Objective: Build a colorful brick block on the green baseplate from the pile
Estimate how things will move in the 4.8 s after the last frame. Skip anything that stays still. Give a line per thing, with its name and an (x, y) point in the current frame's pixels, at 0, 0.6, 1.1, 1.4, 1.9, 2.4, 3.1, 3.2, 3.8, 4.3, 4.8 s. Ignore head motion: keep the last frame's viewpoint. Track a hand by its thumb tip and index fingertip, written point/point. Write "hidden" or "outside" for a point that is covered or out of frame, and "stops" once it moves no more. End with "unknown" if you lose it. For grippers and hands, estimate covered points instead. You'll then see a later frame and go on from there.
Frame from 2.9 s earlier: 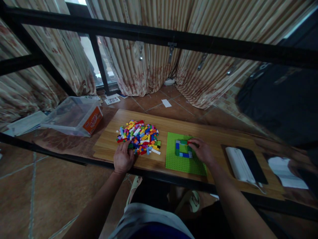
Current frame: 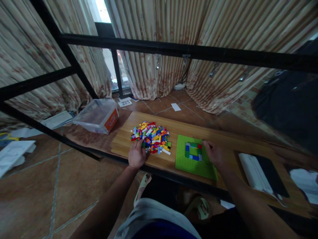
red rectangular brick: hidden (155, 152) (161, 153) (179, 162) (205, 164) (190, 155) stops
right hand: (204, 142)/(201, 145) (152, 154)/(156, 150) (158, 155)/(160, 152) (178, 164)/(178, 159) (205, 166)/(204, 162) (192, 154)/(189, 153) (190, 155)/(187, 153) (190, 155)/(187, 154) (189, 156)/(186, 155) (189, 159)/(187, 152) (174, 154)/(171, 150)

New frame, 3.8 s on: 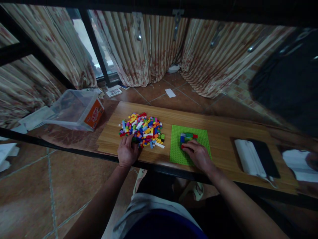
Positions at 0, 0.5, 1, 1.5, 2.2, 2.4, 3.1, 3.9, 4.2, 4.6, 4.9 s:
long yellow brick: hidden hidden hidden hidden hidden (149, 131) (198, 157) (205, 157) (198, 152) (190, 147) (190, 148)
right hand: (183, 148)/(180, 147) (183, 152)/(180, 145) (167, 148)/(163, 144) (165, 140)/(162, 136) (148, 132)/(147, 131) (148, 132)/(147, 131) (198, 159)/(199, 157) (206, 160)/(203, 155) (199, 154)/(196, 150) (191, 149)/(188, 146) (190, 149)/(188, 147)

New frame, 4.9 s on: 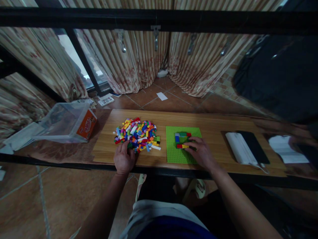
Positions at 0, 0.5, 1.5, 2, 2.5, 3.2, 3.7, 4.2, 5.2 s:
lime green brick: (158, 139) (158, 139) (158, 139) (158, 139) (158, 139) (158, 139) (158, 139) (192, 145) (192, 146)
right hand: (186, 147)/(183, 146) (185, 149)/(184, 148) (196, 141)/(196, 143) (184, 143)/(191, 143) (184, 143)/(190, 144) (163, 142)/(157, 137) (160, 141)/(156, 138) (194, 147)/(192, 143) (192, 148)/(191, 142)

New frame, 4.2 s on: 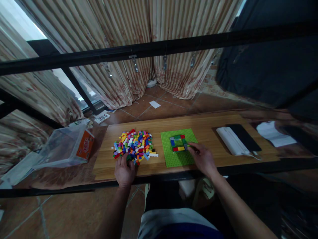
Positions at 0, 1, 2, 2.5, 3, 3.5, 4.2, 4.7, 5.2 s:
right hand: (188, 148)/(186, 144) (188, 149)/(185, 143) (184, 145)/(188, 148) (189, 141)/(189, 147) (186, 145)/(188, 149) (195, 141)/(193, 145) (157, 157)/(156, 155) (155, 153)/(152, 155) (141, 151)/(139, 152)

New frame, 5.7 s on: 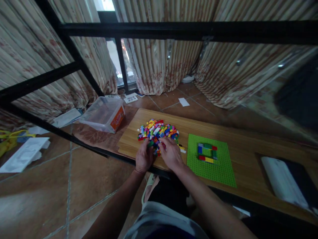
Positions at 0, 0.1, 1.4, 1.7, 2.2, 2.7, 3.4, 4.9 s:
dark green brick: (151, 144) (152, 142) (217, 153) stops
right hand: (160, 144)/(157, 141) (157, 144)/(154, 141) (220, 154)/(219, 152) (218, 154)/(217, 152) (218, 155)/(218, 154) (218, 155)/(219, 155) (220, 153)/(221, 160) (185, 151)/(181, 150)

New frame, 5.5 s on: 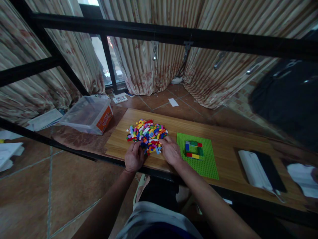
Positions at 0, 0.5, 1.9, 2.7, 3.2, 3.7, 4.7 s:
small red brick: hidden (167, 143) (201, 146) stops
right hand: (162, 144)/(157, 142) (168, 144)/(166, 143) (203, 149)/(200, 148) (200, 145)/(202, 148) (199, 146)/(201, 150) unknown

